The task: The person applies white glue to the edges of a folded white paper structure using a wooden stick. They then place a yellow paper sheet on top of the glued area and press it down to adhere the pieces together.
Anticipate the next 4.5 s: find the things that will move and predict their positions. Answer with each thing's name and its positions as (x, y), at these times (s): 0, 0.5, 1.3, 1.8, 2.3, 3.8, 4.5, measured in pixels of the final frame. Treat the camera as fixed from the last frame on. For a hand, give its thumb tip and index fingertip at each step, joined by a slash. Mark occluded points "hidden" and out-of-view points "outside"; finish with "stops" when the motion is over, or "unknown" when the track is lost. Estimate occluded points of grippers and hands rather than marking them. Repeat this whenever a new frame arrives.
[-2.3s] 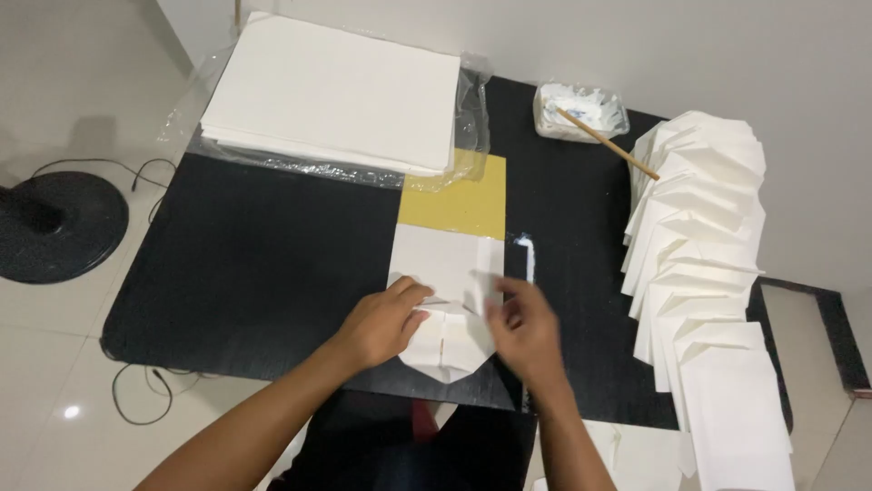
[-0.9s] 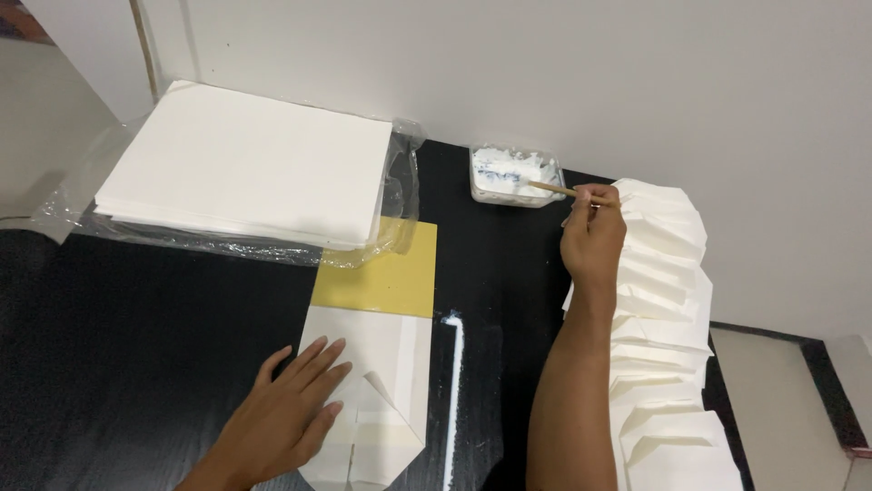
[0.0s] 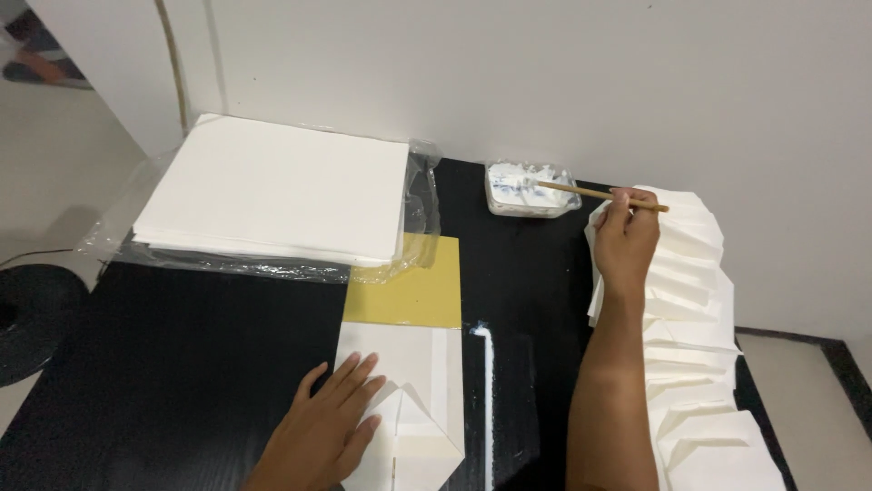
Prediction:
wooden glue stick: (599, 195) (609, 200) (542, 279) (535, 309) (542, 315) (480, 360) (473, 363)
left hand: (375, 420)/(384, 383) (375, 421)/(383, 382) (374, 425)/(381, 377) (361, 440)/(367, 371) (355, 438)/(361, 371) (364, 415)/(360, 404) (365, 416)/(357, 407)
right hand: (625, 192)/(615, 195) (631, 195)/(623, 202) (643, 245)/(606, 252) (614, 278)/(589, 276) (602, 282)/(583, 278) (488, 358)/(492, 348) (468, 361)/(473, 353)

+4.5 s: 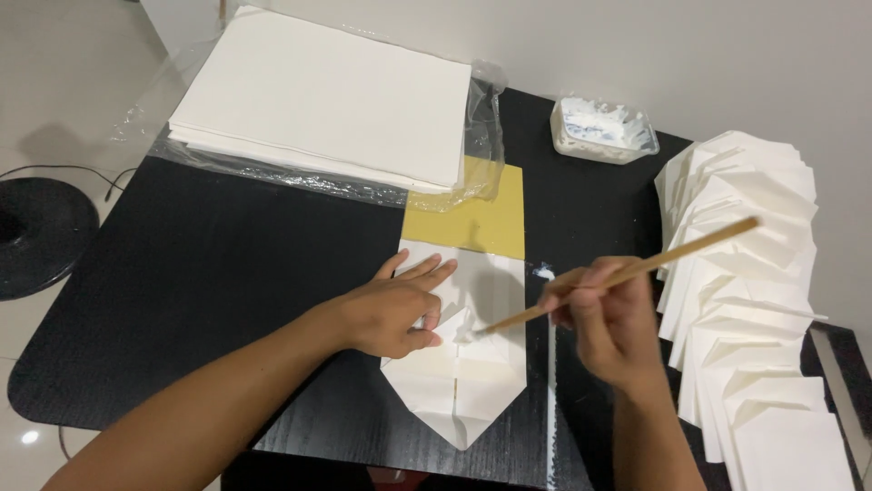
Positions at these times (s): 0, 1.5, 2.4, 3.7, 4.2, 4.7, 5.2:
wooden glue stick: (610, 281) (639, 273) (667, 291) (609, 294) (691, 308) (589, 308) (636, 310)
left hand: (437, 344)/(424, 336) (438, 342)/(426, 337) (439, 344)/(427, 336) (437, 344)/(426, 337) (431, 379)/(436, 333) (437, 383)/(437, 333) (437, 383)/(433, 334)
right hand: (577, 288)/(581, 281) (597, 280)/(613, 267) (619, 303)/(625, 281) (566, 306)/(570, 295) (647, 322)/(663, 303) (531, 317)/(556, 305) (561, 302)/(587, 301)

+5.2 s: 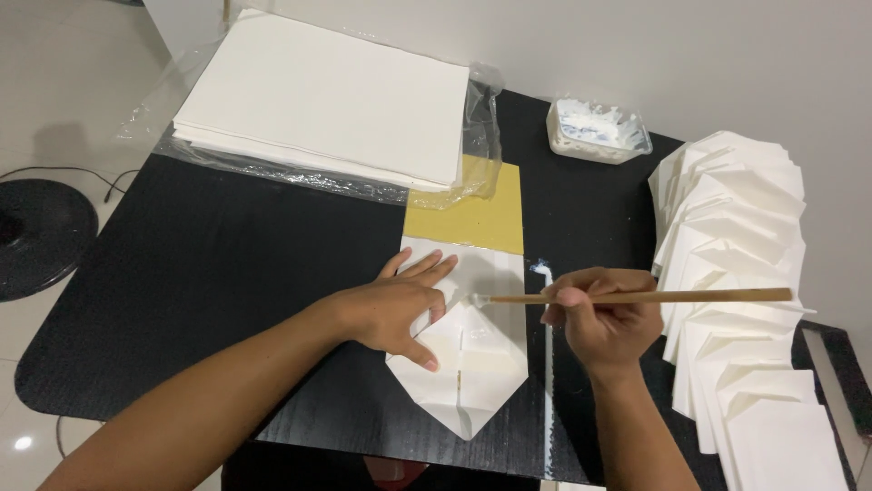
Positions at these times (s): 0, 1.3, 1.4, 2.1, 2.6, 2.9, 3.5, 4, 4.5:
wooden glue stick: (629, 297) (600, 277) (624, 275) (658, 282) (602, 286) (613, 286) (628, 340) (682, 369) (607, 352)
right hand: (558, 291)/(583, 290) (578, 266)/(576, 253) (601, 262)/(598, 251) (635, 266)/(641, 254) (564, 274)/(565, 267) (576, 274)/(573, 268) (569, 322)/(559, 342) (626, 338)/(626, 332) (551, 327)/(550, 324)

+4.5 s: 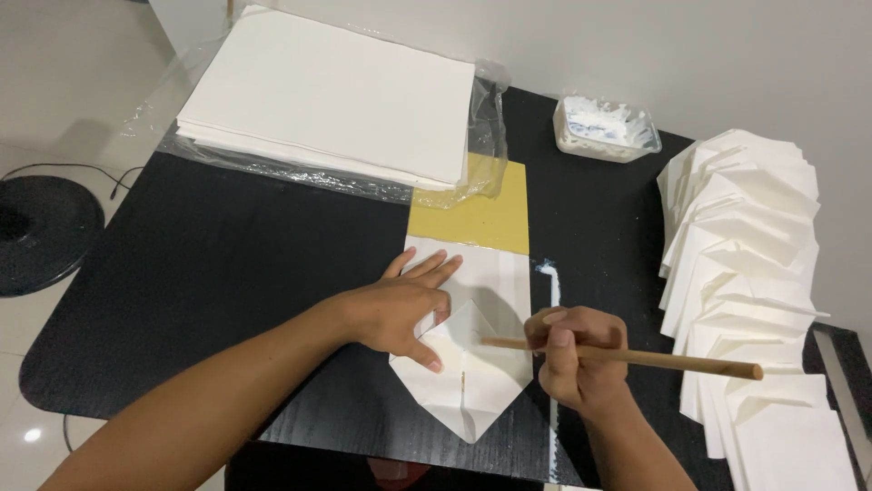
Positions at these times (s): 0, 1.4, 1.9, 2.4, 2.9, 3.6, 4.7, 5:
wooden glue stick: (613, 355) (613, 360) (646, 333) (628, 360) (636, 360) (690, 336) (644, 164) (644, 164)
right hand: (556, 329)/(555, 325) (568, 331)/(572, 320) (596, 304)/(602, 320) (574, 327)/(582, 327) (582, 324)/(577, 323) (658, 259)/(644, 272) (507, 336)/(515, 285) (491, 379)/(499, 317)

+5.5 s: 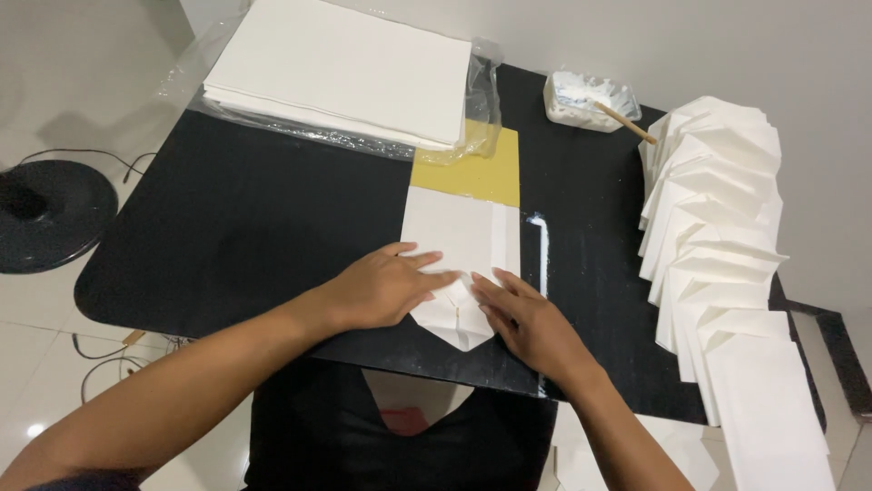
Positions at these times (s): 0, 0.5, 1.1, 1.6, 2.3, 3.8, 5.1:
wooden glue stick: (624, 121) (624, 121) (624, 121) (625, 115) (652, 94) (727, 194) (577, 374)
left hand: (430, 295)/(454, 277) (409, 327)/(464, 297) (452, 305)/(462, 243) (468, 302)/(481, 234) (474, 334)/(479, 311) (437, 371)/(457, 325) (451, 403)/(453, 293)
right hand: (489, 315)/(472, 283) (495, 346)/(474, 276) (465, 309)/(494, 245) (609, 149)/(640, 154) (661, 94)/(653, 101) (846, 196)/(792, 196) (568, 367)/(543, 362)

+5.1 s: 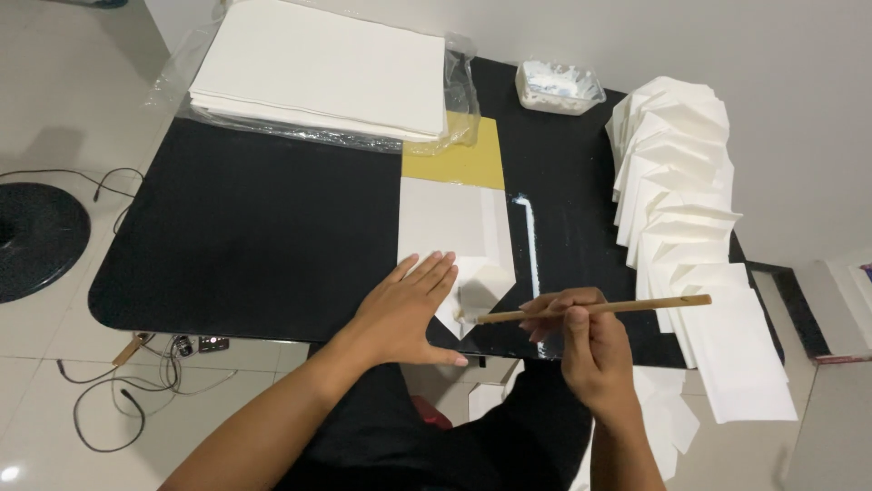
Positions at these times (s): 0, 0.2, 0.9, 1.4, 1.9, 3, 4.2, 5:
wooden glue stick: (586, 310) (592, 309) (627, 354) (593, 378) (582, 364) (560, 348) (594, 351) (592, 296)
left hand: (467, 366)/(457, 267) (465, 371)/(459, 267) (466, 363)/(454, 281) (459, 359)/(446, 281) (466, 362)/(444, 283) (465, 358)/(445, 282) (459, 360)/(446, 282) (451, 356)/(440, 283)
right hand: (574, 310)/(551, 311) (578, 311)/(557, 318) (581, 349)/(580, 345) (575, 372)/(577, 366) (587, 367)/(591, 348) (582, 362)/(579, 354) (630, 367)/(616, 372) (599, 308)/(587, 309)

